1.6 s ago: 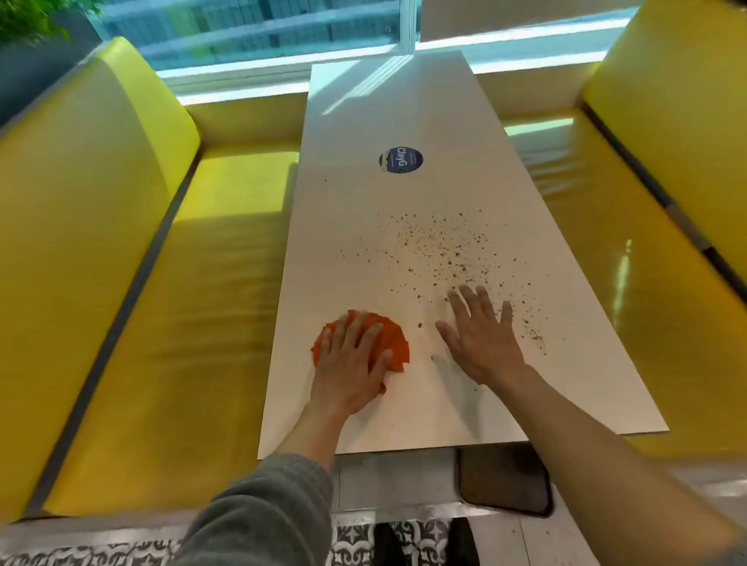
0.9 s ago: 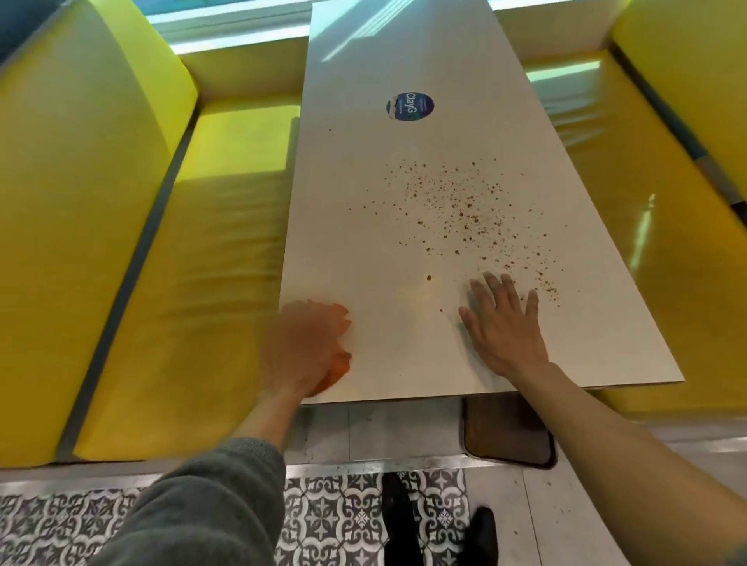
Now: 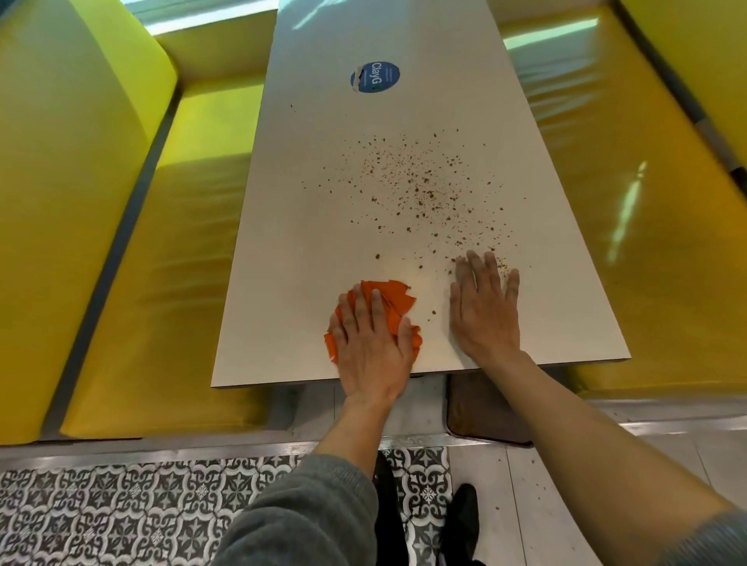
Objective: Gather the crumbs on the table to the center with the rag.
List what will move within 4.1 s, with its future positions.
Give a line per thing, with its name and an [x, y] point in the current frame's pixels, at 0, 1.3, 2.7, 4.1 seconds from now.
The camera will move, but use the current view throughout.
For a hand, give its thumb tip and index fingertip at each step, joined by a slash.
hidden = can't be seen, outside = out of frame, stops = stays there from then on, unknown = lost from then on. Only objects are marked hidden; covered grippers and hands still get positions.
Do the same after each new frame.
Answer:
orange rag: [373, 323] [331, 261] [260, 240] [348, 172]
left hand: [403, 317]/[369, 289] [350, 251]/[333, 230] [271, 227]/[257, 218] [349, 164]/[345, 150]
right hand: [459, 285]/[464, 259] [448, 276]/[457, 250] [419, 200]/[429, 180] [417, 188]/[426, 166]

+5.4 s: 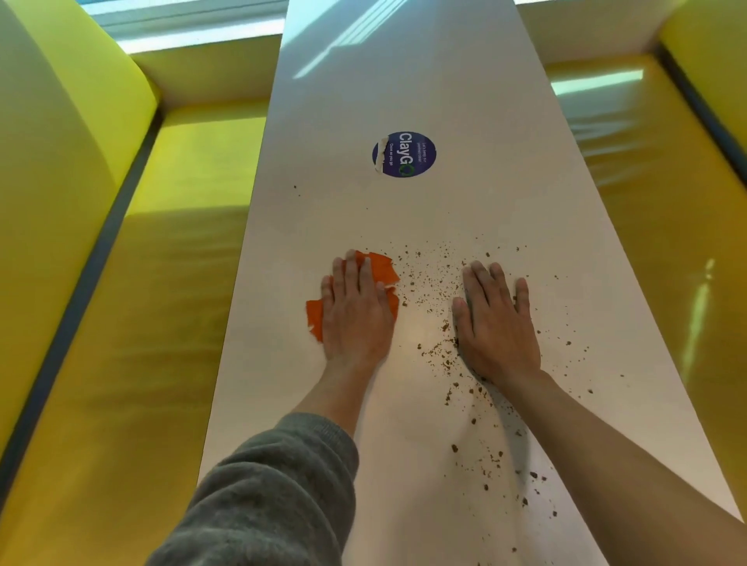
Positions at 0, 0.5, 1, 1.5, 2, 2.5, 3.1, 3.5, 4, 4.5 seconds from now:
orange rag: [354, 298] [404, 328] [301, 241] [261, 249] [274, 208] [335, 218] [392, 239] [330, 232] [382, 209] [460, 223]
brown crumbs: [453, 333] [458, 352] [457, 343] [457, 343] [457, 343] [457, 343] [453, 335] [455, 333] [455, 333] [466, 343]
left hand: [375, 281]/[359, 256] [426, 324]/[426, 287] [305, 245]/[308, 224] [276, 228]/[262, 210] [290, 191]/[281, 175] [357, 205]/[357, 186] [406, 238]/[413, 207] [349, 224]/[346, 204] [411, 202]/[395, 182] [487, 223]/[483, 198]
right hand: [461, 298]/[473, 266] [464, 294]/[472, 265] [444, 258]/[452, 231] [436, 233]/[441, 211] [436, 217]/[445, 195] [444, 222]/[452, 199] [455, 227]/[462, 204] [509, 235]/[520, 212] [545, 244]/[556, 222] [558, 251]/[568, 227]

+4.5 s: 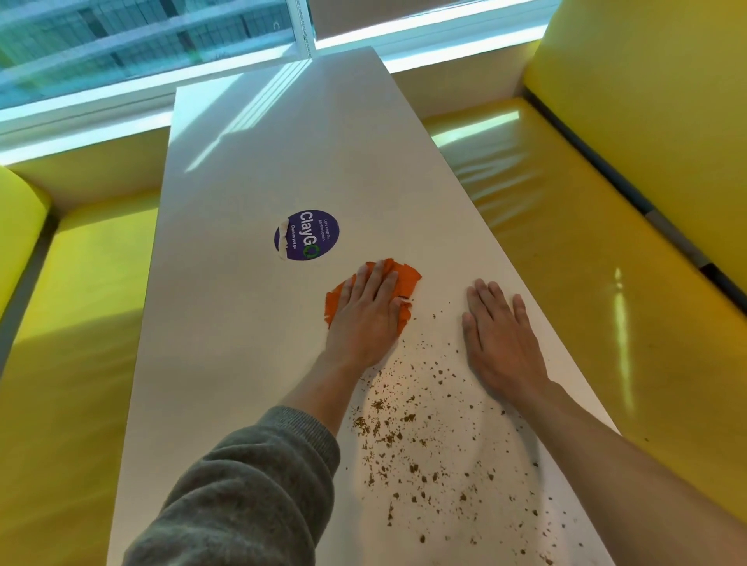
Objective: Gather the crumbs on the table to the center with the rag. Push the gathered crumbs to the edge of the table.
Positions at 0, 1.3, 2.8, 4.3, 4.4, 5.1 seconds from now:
orange rag: [372, 299] [401, 269] [361, 349] [298, 457] [324, 461] [452, 479]
brown crumbs: [403, 434] [409, 437] [428, 465] [447, 469] [448, 471] [496, 498]
left hand: [397, 296]/[390, 268] [427, 266]/[422, 242] [391, 346]/[386, 312] [334, 454]/[321, 406] [360, 459]/[346, 407] [485, 483]/[480, 429]
right hand: [471, 313]/[476, 284] [491, 307]/[497, 277] [522, 376]/[526, 338] [534, 464]/[532, 411] [538, 467]/[536, 414] [555, 496]/[552, 440]

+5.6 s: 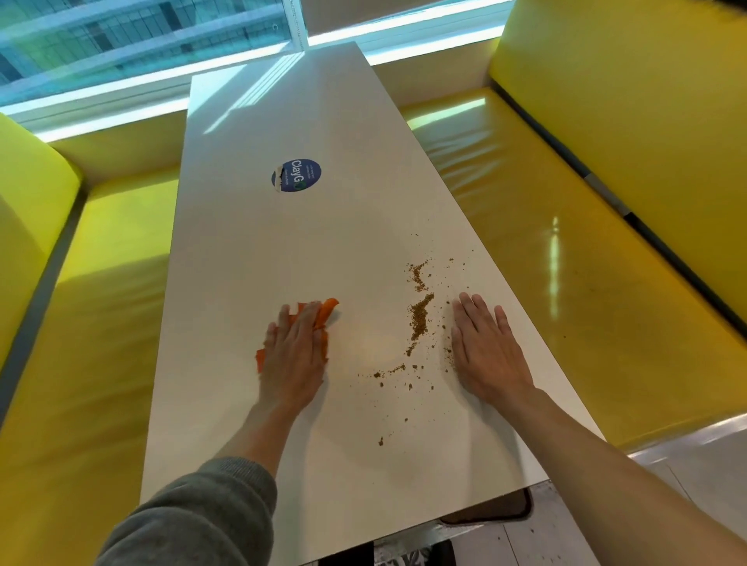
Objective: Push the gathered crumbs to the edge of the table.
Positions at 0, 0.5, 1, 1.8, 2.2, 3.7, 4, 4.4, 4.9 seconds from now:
orange rag: [298, 336] [295, 379] [387, 370] [292, 378] [225, 463] [348, 403] [306, 423] [362, 386] [409, 397]
left hand: [316, 327]/[314, 303] [316, 371]/[306, 340] [412, 362]/[400, 330] [300, 384]/[297, 355] [250, 448]/[241, 418] [363, 397]/[346, 365] [323, 402]/[296, 376] [386, 371]/[366, 342] [429, 382]/[423, 356]
right hand: [457, 328]/[460, 299] [466, 347]/[468, 317] [483, 359]/[485, 326] [471, 379]/[473, 342] [478, 403]/[481, 364] [508, 382]/[501, 346] stops

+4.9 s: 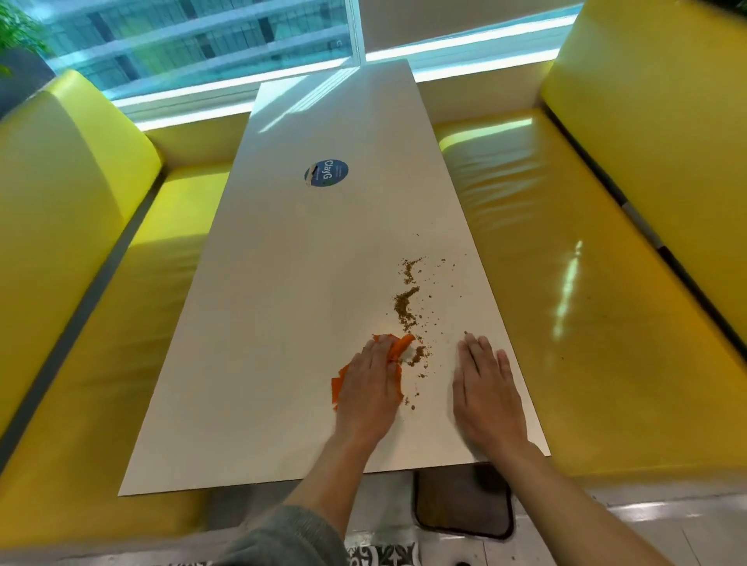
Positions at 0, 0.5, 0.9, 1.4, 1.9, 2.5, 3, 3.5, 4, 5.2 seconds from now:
orange rag: [372, 369] [317, 321] [324, 265] [335, 233] [376, 202] [418, 206] [410, 241] [334, 247] [376, 259] [378, 224]
left hand: [391, 358]/[393, 337] [320, 321]/[321, 304] [330, 269]/[326, 256] [352, 222]/[345, 211] [395, 195]/[390, 184] [435, 205]/[442, 196] [427, 244]/[439, 234] [349, 243]/[351, 233] [395, 258]/[397, 242] [397, 218]/[395, 205]
right hand: [462, 369]/[466, 339] [444, 332]/[447, 303] [432, 283]/[440, 260] [439, 244]/[448, 226] [443, 238]/[451, 222] [447, 233]/[454, 219] [448, 241]/[456, 224] [459, 249]/[473, 236] [467, 250]/[475, 262] [477, 245]/[476, 269]

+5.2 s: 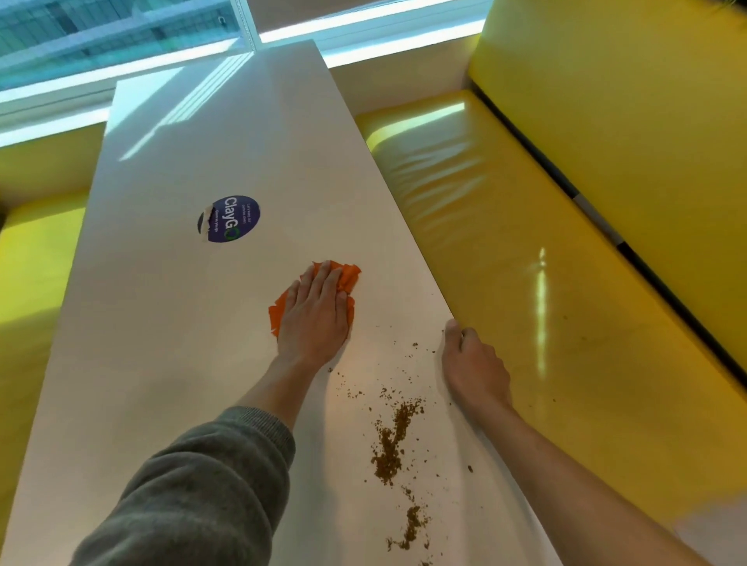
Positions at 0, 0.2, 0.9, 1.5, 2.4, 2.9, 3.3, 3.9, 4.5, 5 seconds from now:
orange rag: [315, 299] [339, 282] [398, 293] [404, 365] [300, 350] [364, 408] [375, 404] [399, 375] [437, 449] [360, 426]
brown crumbs: [392, 449] [392, 449] [392, 449] [392, 456] [397, 454] [403, 460] [410, 483] [409, 478] [425, 539] [419, 529]
left hand: [341, 289]/[334, 265] [364, 274]/[359, 251] [423, 299]/[433, 275] [435, 376]/[450, 347] [329, 348]/[331, 317] [393, 418]/[402, 379] [402, 411]/[410, 374] [428, 376]/[424, 335] [466, 464]/[479, 425] [360, 414]/[369, 383]
right hand: [457, 320]/[456, 340] [460, 318]/[453, 341] [469, 315]/[458, 333] [478, 311]/[466, 338] [471, 326]/[463, 350] [478, 345]/[469, 368] [486, 360]/[477, 380] [491, 372]/[483, 391] [518, 401]/[495, 427] [521, 427]/[505, 449]

